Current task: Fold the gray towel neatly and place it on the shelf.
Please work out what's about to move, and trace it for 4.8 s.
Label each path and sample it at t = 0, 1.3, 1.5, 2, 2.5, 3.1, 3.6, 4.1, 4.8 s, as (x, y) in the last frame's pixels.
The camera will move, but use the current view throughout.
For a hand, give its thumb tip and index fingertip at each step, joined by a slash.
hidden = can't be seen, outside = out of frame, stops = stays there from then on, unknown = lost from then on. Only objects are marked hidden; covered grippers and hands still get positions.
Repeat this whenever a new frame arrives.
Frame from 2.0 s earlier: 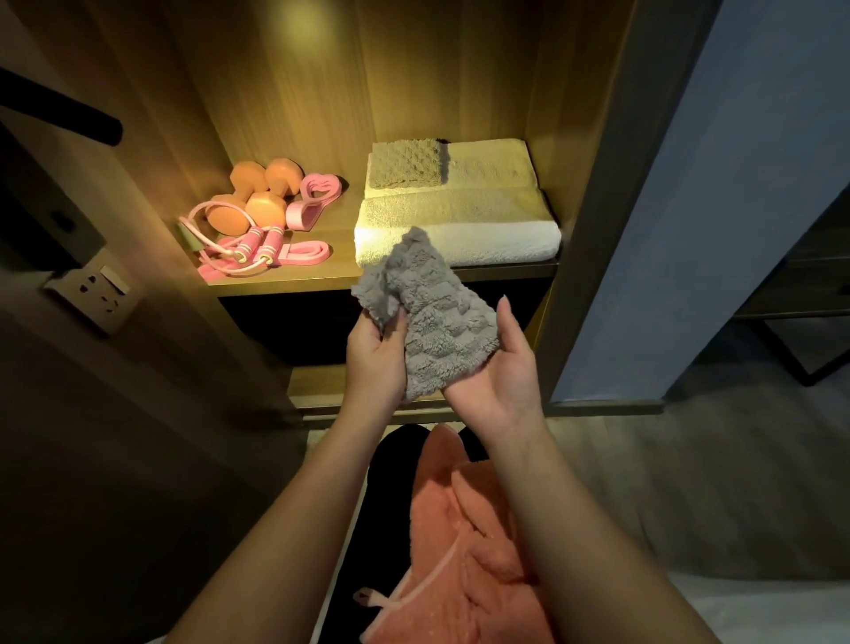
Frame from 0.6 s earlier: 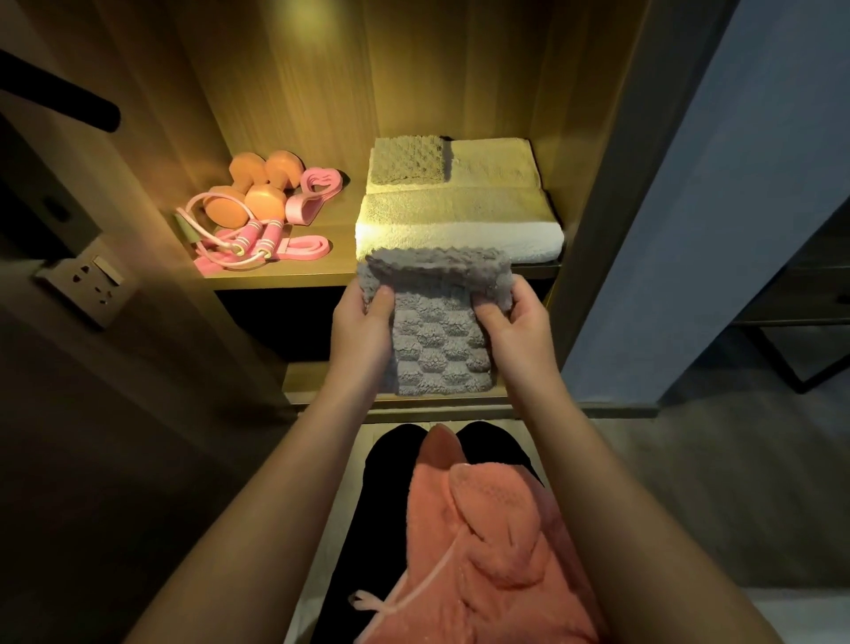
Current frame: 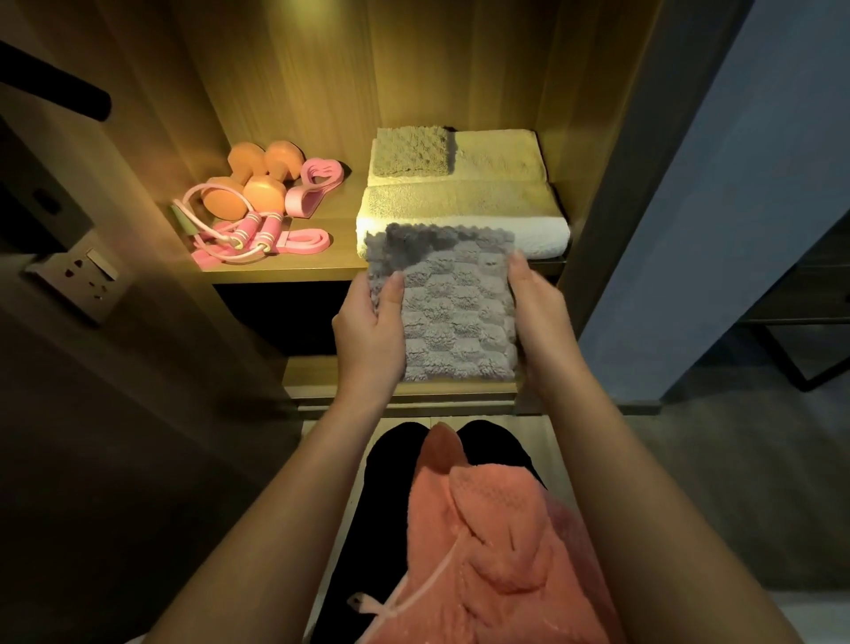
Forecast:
gray textured towel: (445, 303) (453, 301) (442, 273) (416, 156) (405, 124) (406, 135) (405, 137) stops
left hand: (395, 272)/(402, 289) (406, 271)/(406, 287) (392, 244)/(404, 268) (389, 163)/(397, 169) (380, 129)/(381, 132) (375, 139)/(374, 135) (399, 142)/(392, 121) (399, 154)/(387, 136) (390, 153)/(376, 164)
right hand: (506, 251)/(482, 279) (499, 266)/(490, 274) (483, 260)/(469, 266) (444, 169)/(444, 171) (428, 131)/(442, 131) (431, 138)/(446, 128) (415, 144)/(422, 125) (419, 153)/(426, 135) (432, 151)/(447, 141)

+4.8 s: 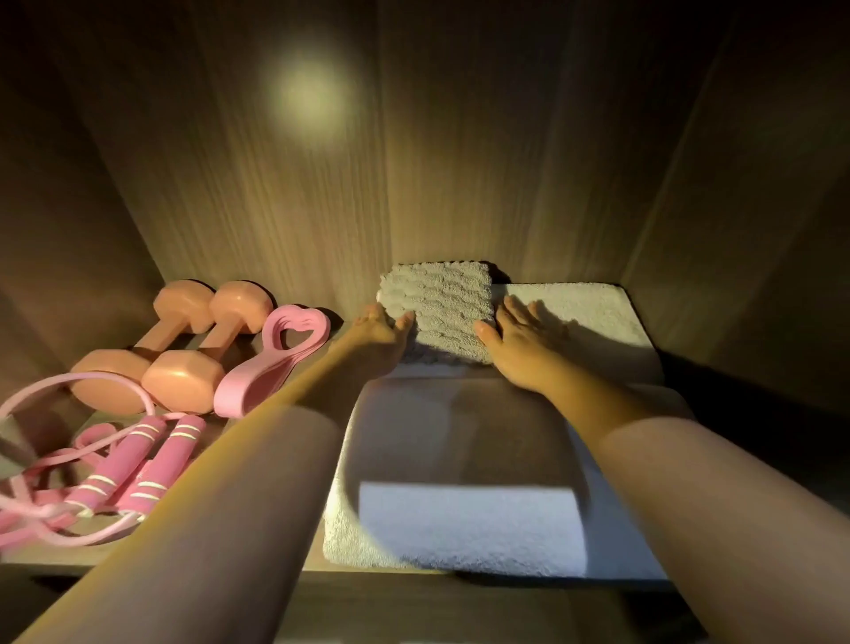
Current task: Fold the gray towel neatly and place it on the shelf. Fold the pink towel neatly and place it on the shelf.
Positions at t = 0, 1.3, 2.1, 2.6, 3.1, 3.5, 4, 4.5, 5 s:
left hand: (408, 314)/(384, 323) outside outside unknown
right hand: (476, 319)/(495, 297) outside unknown

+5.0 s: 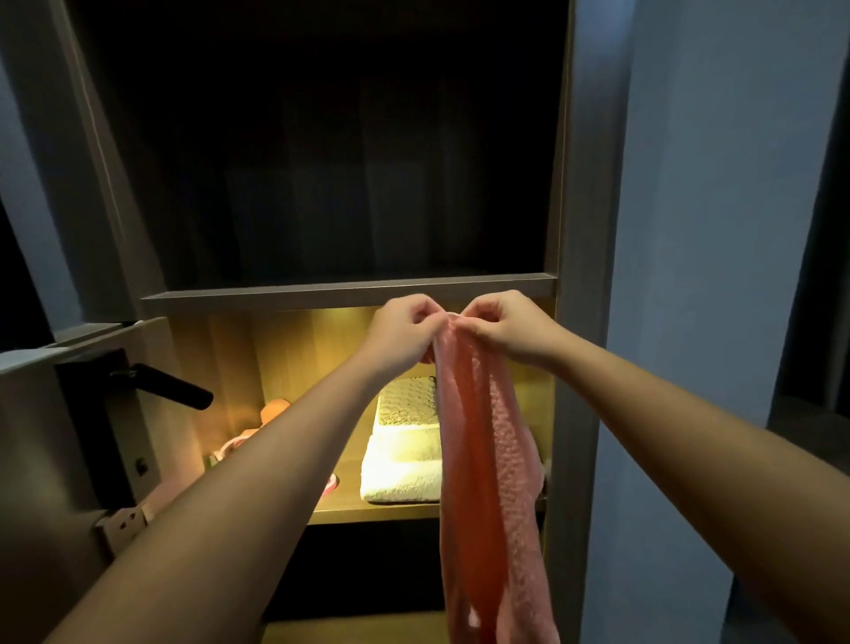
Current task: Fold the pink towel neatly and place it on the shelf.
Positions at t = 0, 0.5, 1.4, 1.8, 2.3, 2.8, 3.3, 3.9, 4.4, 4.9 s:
pink towel: (491, 485) (433, 462) (441, 471) (435, 516) outside outside outside outside outside outside
left hand: (447, 308)/(449, 320) (357, 284)/(363, 290) (317, 317)/(325, 329) (294, 376)/(314, 386) (314, 555)/(332, 553) outside outside outside outside outside
right hand: (453, 319)/(452, 327) (508, 364)/(516, 374) (553, 309)/(541, 317) (557, 360)/(544, 370) (568, 566)/(565, 574) outside outside outside outside outside

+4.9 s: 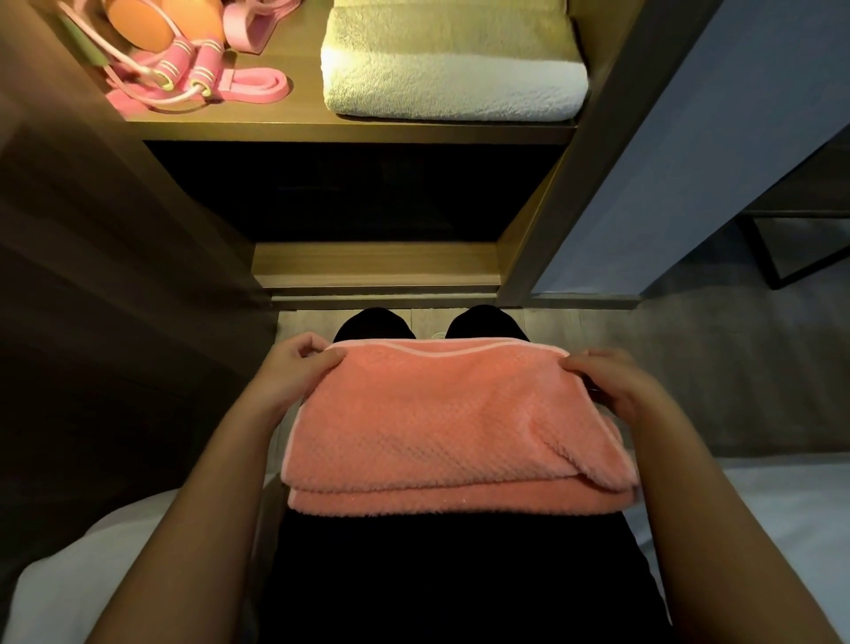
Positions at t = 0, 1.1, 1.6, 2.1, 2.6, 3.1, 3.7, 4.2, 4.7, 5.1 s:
pink towel: (454, 425) (445, 29) (457, 77) (438, 105) (437, 129) (435, 347) (445, 415) (439, 365) stops
left hand: (343, 346)/(341, 355) outside outside outside outside (285, 312)/(301, 334) (298, 384)/(309, 406) (308, 303)/(311, 314) (334, 327)/(335, 336) (334, 330)/(331, 336)
right hand: (559, 364)/(561, 370) outside outside outside outside (571, 325)/(549, 327) (588, 388)/(559, 390) (560, 305)/(551, 312) (536, 323)/(536, 331) (535, 314)/(538, 326)

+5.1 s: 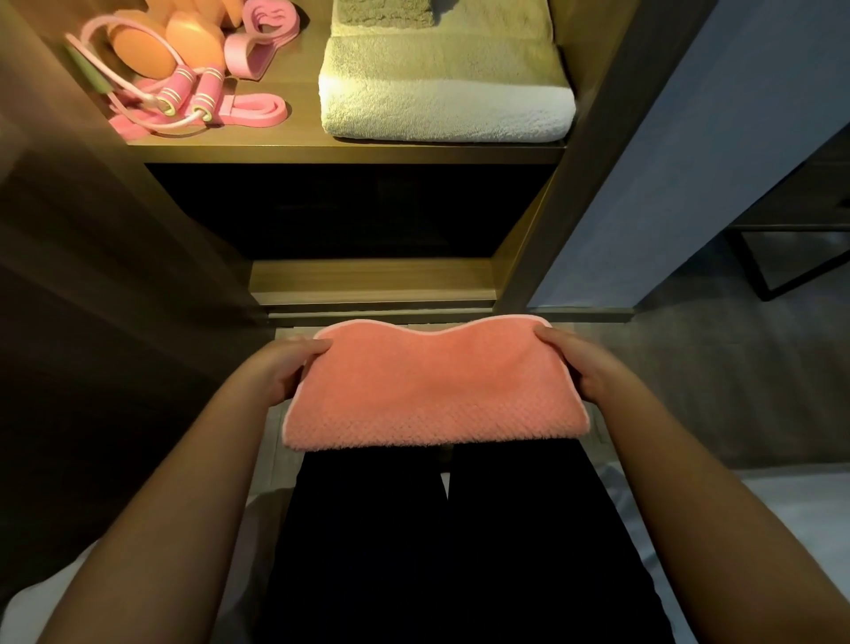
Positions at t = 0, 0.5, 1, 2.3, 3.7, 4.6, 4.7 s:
pink towel: (436, 385) (436, 377) (437, 372) (444, 424) (443, 428) stops
left hand: (333, 347)/(329, 353) (324, 329)/(307, 350) (319, 328)/(303, 349) (321, 359)/(323, 386) (312, 371)/(322, 406) (297, 415)/(305, 443) (296, 426)/(303, 453)
right hand: (531, 329)/(534, 340) (538, 322)/(543, 337) (547, 321)/(542, 339) (551, 344)/(539, 368) (561, 356)/(547, 386) (573, 406)/(569, 438) (577, 414)/(579, 457)

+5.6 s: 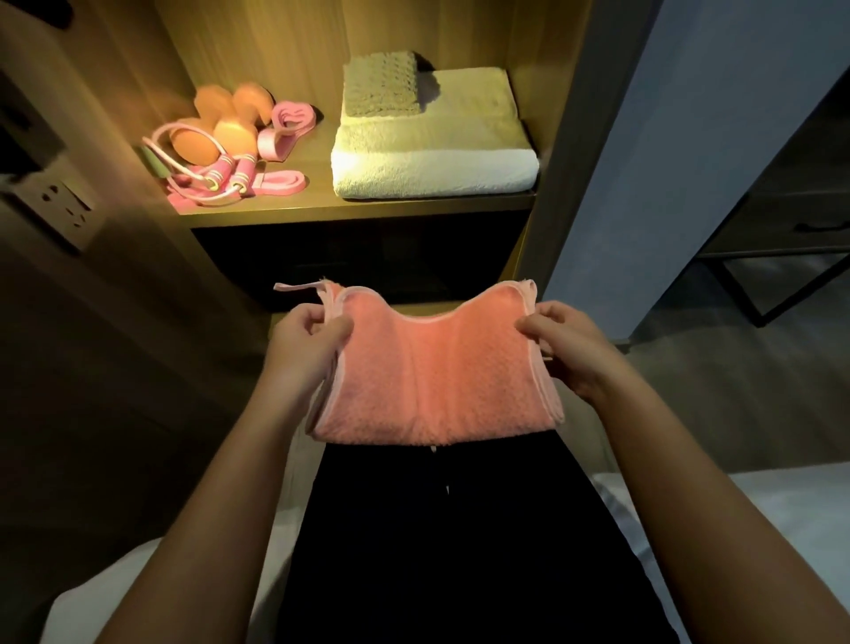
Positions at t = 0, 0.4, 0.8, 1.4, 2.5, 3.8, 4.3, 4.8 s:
pink towel: (432, 374) (438, 341) (426, 344) (414, 340) (384, 290) (393, 203) (377, 195) (372, 173)
left hand: (348, 313)/(350, 312) (419, 300)/(421, 295) (415, 307)/(420, 300) (391, 313)/(403, 293) (330, 201)/(339, 229) (306, 197)/(331, 203) (275, 185)/(300, 196) (252, 136)/(279, 140)
right hand: (517, 324)/(520, 327) (450, 308)/(461, 302) (436, 315)/(429, 315) (451, 306)/(438, 298) (457, 283)/(458, 252) (475, 151)/(438, 158) (476, 148)/(424, 150) (492, 211)/(467, 214)

